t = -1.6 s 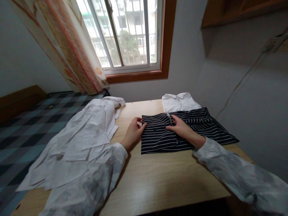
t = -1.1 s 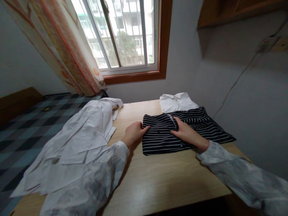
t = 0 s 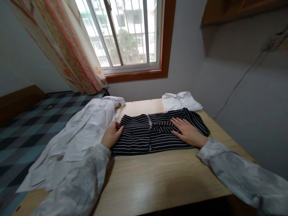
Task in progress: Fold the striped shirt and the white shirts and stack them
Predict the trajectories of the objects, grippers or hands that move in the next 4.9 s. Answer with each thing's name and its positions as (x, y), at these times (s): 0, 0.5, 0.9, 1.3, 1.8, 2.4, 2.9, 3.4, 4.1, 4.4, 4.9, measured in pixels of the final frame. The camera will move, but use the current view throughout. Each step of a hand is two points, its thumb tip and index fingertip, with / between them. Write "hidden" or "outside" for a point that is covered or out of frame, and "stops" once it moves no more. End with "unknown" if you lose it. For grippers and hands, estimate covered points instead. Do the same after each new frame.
black striped shirt: (160, 133) (161, 133) (160, 132) (160, 133) (160, 133) (160, 132) (159, 132) (169, 131) (181, 128) stops
left hand: (125, 126)/(121, 127) (126, 126)/(123, 123) (123, 122)/(122, 124) (125, 123)/(122, 124) (127, 125)/(123, 124) (125, 124)/(121, 123) (128, 125)/(126, 127) (159, 104)/(157, 109) (194, 110)/(190, 115) (179, 115)/(178, 114) unknown
right hand: (172, 132)/(169, 121) (164, 137)/(159, 130) (143, 134)/(150, 138) (148, 132)/(154, 133) (151, 126)/(153, 127) (148, 137)/(146, 124) (154, 136)/(150, 124) (167, 113)/(160, 116) (192, 102)/(177, 111) (186, 115)/(185, 116) (192, 125)/(191, 117)

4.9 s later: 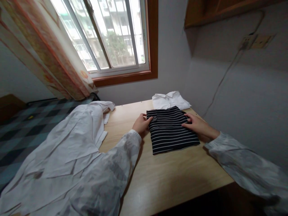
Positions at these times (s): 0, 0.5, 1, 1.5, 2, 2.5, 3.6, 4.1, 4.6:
black striped shirt: (171, 130) (171, 131) (170, 131) (171, 131) (172, 130) (152, 130) (138, 128) (134, 117) (139, 127)
right hand: (181, 125)/(180, 117) (185, 122)/(183, 114) (175, 133)/(172, 120) (176, 126)/(170, 117) (180, 117)/(181, 111) (170, 121)/(169, 124) (158, 126)/(150, 127) (146, 96)/(146, 98) (145, 114)/(147, 109)

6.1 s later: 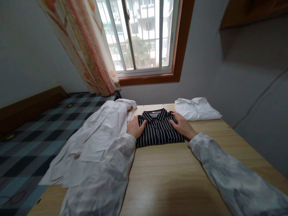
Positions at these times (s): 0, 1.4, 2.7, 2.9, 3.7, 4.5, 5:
black striped shirt: (159, 128) (158, 128) (159, 131) (160, 130) (198, 106) (194, 107) (193, 108)
left hand: (145, 121)/(139, 117) (157, 123)/(156, 115) (148, 120)/(142, 120) (149, 116)/(146, 117) (185, 96)/(183, 97) (184, 101)/(182, 98) (188, 110)/(183, 105)
right hand: (170, 120)/(169, 113) (158, 123)/(159, 114) (166, 120)/(168, 120) (168, 119)/(168, 116) (204, 97)/(206, 97) (205, 102)/(205, 96) (201, 108)/(199, 105)

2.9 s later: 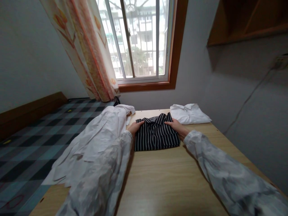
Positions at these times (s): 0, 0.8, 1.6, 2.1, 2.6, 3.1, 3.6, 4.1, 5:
black striped shirt: (157, 133) (191, 111) (188, 112) (187, 112) (190, 114) stops
white shirt: (97, 136) (97, 136) (97, 136) (97, 136) (97, 136) (97, 136) (97, 136) (96, 137) (116, 130)
left hand: (147, 120)/(144, 122) (179, 102)/(178, 103) (178, 107)/(176, 104) (182, 115)/(178, 110) (166, 131)/(165, 124) (156, 139)/(158, 131) (136, 119)/(134, 115) (108, 119)/(107, 120) (150, 133)/(149, 135)
right hand: (164, 123)/(164, 121) (196, 103)/(198, 103) (196, 108)/(197, 102) (193, 113)/(192, 110) (177, 125)/(173, 118) (163, 136)/(158, 128) (163, 136)/(159, 129) (163, 136)/(159, 129) (159, 130)/(157, 123)

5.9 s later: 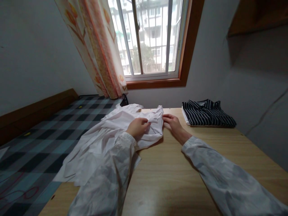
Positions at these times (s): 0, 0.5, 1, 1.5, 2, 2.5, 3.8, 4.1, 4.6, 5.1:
white shirt: (126, 130) (154, 128) (158, 135) (158, 137) (158, 138) (159, 137) (158, 139) stops
left hand: (151, 123)/(147, 128) (150, 116)/(149, 121) (157, 120)/(155, 122) (163, 120)/(161, 118) (164, 126)/(167, 118) (165, 122)/(165, 121) (168, 121)/(166, 122) (168, 122)/(167, 124) stops
right hand: (161, 118)/(162, 116) (197, 89)/(198, 91) (178, 126)/(183, 132) (178, 120)/(177, 117) (171, 121)/(170, 123) (171, 120)/(171, 120) (169, 121)/(168, 122) (169, 121)/(169, 121) stops

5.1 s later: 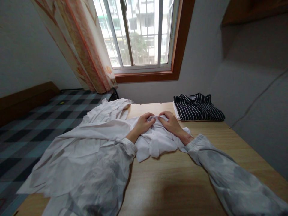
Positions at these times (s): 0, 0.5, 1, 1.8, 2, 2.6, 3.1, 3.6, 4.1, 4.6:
left hand: (156, 120)/(156, 119) (155, 116)/(155, 117) (156, 117)/(155, 119) (159, 120)/(158, 120) (160, 120)/(158, 120) (158, 120)/(156, 118) (157, 120)/(155, 118) (157, 119)/(156, 119) (159, 121)/(154, 117) (152, 112)/(150, 111)

